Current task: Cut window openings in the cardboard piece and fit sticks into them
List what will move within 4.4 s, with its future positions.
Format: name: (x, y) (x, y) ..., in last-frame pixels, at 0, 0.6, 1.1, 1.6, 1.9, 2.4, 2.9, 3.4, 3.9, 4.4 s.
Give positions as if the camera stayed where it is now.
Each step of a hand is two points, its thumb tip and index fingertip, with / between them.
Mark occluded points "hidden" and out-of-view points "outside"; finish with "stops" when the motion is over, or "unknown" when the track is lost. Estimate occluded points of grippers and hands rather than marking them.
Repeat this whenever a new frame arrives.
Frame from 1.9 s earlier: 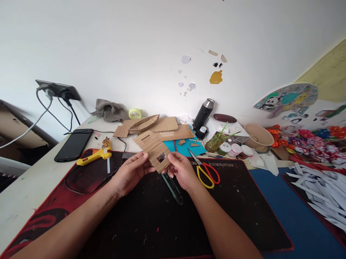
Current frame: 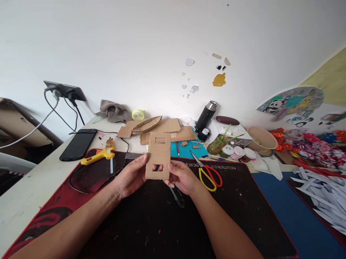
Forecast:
cardboard strip with two window openings: (159, 155) (159, 164) (165, 171) (156, 179) (158, 179) (156, 177) stops
left hand: (149, 155)/(154, 160) (152, 156)/(156, 157) (157, 160)/(159, 164) (156, 157)/(154, 166) (156, 159)/(152, 166) (155, 158)/(149, 167) (157, 160)/(149, 168) (159, 162)/(152, 168) (158, 160)/(152, 168) (156, 158)/(151, 165)
right hand: (168, 164)/(161, 171) (179, 152)/(168, 159) (180, 151)/(171, 157) (171, 158)/(163, 165) (171, 158)/(165, 166) (168, 158)/(168, 165) stops

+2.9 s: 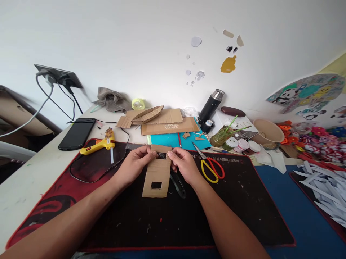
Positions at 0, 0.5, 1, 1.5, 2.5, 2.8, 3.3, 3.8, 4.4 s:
cardboard strip with two window openings: (158, 169) (160, 169) (159, 169) (158, 168) (149, 158) (154, 162) (154, 150) (157, 142) (176, 139)
left hand: (159, 151)/(150, 159) (161, 153)/(154, 159) (159, 152)/(153, 159) (157, 150)/(152, 156) (145, 139)/(144, 143) (152, 144)/(148, 151) (144, 138)/(142, 141) (141, 140)/(145, 138) (169, 147)/(169, 151)
right hand: (167, 151)/(171, 159) (167, 151)/(170, 158) (167, 150)/(170, 157) (168, 149)/(171, 156) (181, 141)/(179, 148) (173, 146)/(171, 153) (169, 149)/(168, 157) (174, 146)/(171, 152) (182, 141)/(184, 150)

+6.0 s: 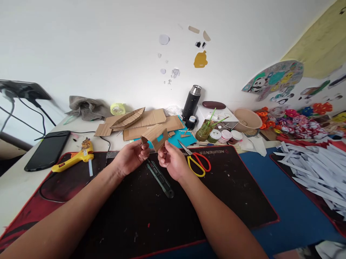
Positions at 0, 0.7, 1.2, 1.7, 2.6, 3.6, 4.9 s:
cardboard strip with two window openings: (156, 135) (152, 137) (160, 136) (164, 141) (157, 137) (145, 153) (146, 157)
left hand: (147, 142)/(141, 144) (146, 145)/(143, 144) (151, 146)/(151, 142) (156, 150)/(158, 146) (151, 146)/(151, 139) (139, 138)/(141, 134) (144, 143)/(146, 140)
right hand: (164, 139)/(164, 149) (162, 141)/(162, 150) (164, 143)/(167, 148) (165, 150)/(166, 150) (162, 142)/(164, 150) (154, 150)/(154, 154) (151, 153)/(150, 158)

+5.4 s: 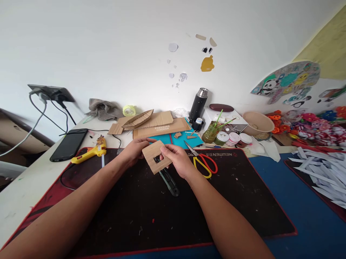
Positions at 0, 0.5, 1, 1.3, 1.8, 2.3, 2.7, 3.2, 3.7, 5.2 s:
cardboard strip with two window openings: (155, 155) (154, 154) (155, 155) (154, 152) (148, 160) (148, 169) (149, 168) (149, 168) (145, 167) (154, 168)
small cardboard rectangle: (178, 135) (178, 135) (178, 135) (178, 135) (178, 135) (176, 135) (175, 135) (173, 135) (159, 146) (159, 152)
left hand: (153, 145)/(155, 142) (152, 144)/(154, 141) (155, 144)/(156, 143) (149, 131)/(149, 130) (156, 153)/(154, 153) (155, 158)/(154, 163) (153, 158)/(155, 158) (153, 160)/(155, 159) (148, 156)/(152, 155) (147, 158)/(161, 155)
right hand: (160, 147)/(160, 155) (158, 148)/(160, 156) (160, 145)/(161, 154) (161, 144)/(164, 155) (159, 147)/(160, 156) (173, 136)/(173, 141) (178, 133)/(182, 134) (173, 135)/(177, 138) (160, 145)/(161, 147) (155, 149)/(162, 162)

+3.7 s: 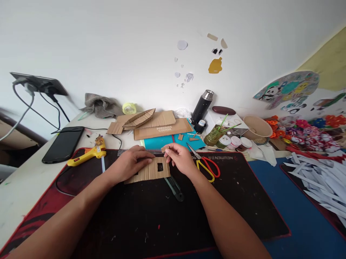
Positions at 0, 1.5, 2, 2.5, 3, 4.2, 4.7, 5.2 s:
cardboard strip with two window openings: (149, 170) (160, 172) (158, 163) (159, 164) (154, 169) stops
small cardboard rectangle: (164, 150) (165, 157) (160, 156) (160, 156) (159, 159) (156, 164) stops
left hand: (152, 159)/(155, 158) (152, 163)/(166, 160) (149, 159)/(158, 156) (150, 158)/(157, 156) stops
right hand: (165, 148)/(164, 149) (161, 154)/(167, 167) (162, 155)/(162, 154) (163, 154)/(160, 158) (162, 155)/(160, 159) (158, 160)/(156, 163) stops

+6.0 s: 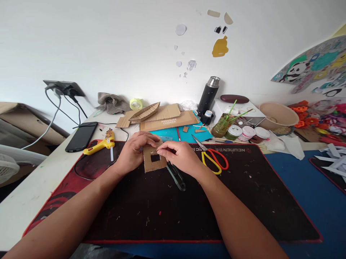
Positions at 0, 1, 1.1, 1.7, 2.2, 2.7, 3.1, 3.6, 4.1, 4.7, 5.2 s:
small cardboard rectangle: (154, 153) (154, 153) (154, 153) (155, 153) (154, 152) (154, 153) (154, 153) (162, 144) (163, 143) (159, 148) (159, 149)
left hand: (159, 149)/(156, 147) (159, 151)/(157, 149) (159, 151)/(158, 149) (159, 150)/(157, 148) (159, 149)/(157, 147) (159, 149)/(156, 148) (159, 149)/(156, 148) (151, 150)/(159, 152) (149, 146)/(161, 144) (159, 145)/(156, 149) (159, 146)/(156, 150)
right hand: (158, 151)/(157, 154) (158, 152)/(156, 156) (158, 152)/(156, 156) (159, 150)/(157, 153) (158, 151)/(157, 155) (158, 152)/(156, 155) (158, 151)/(157, 155) (163, 140)/(164, 146) (165, 139)/(167, 146) (161, 145)/(162, 151) (158, 151)/(160, 153)

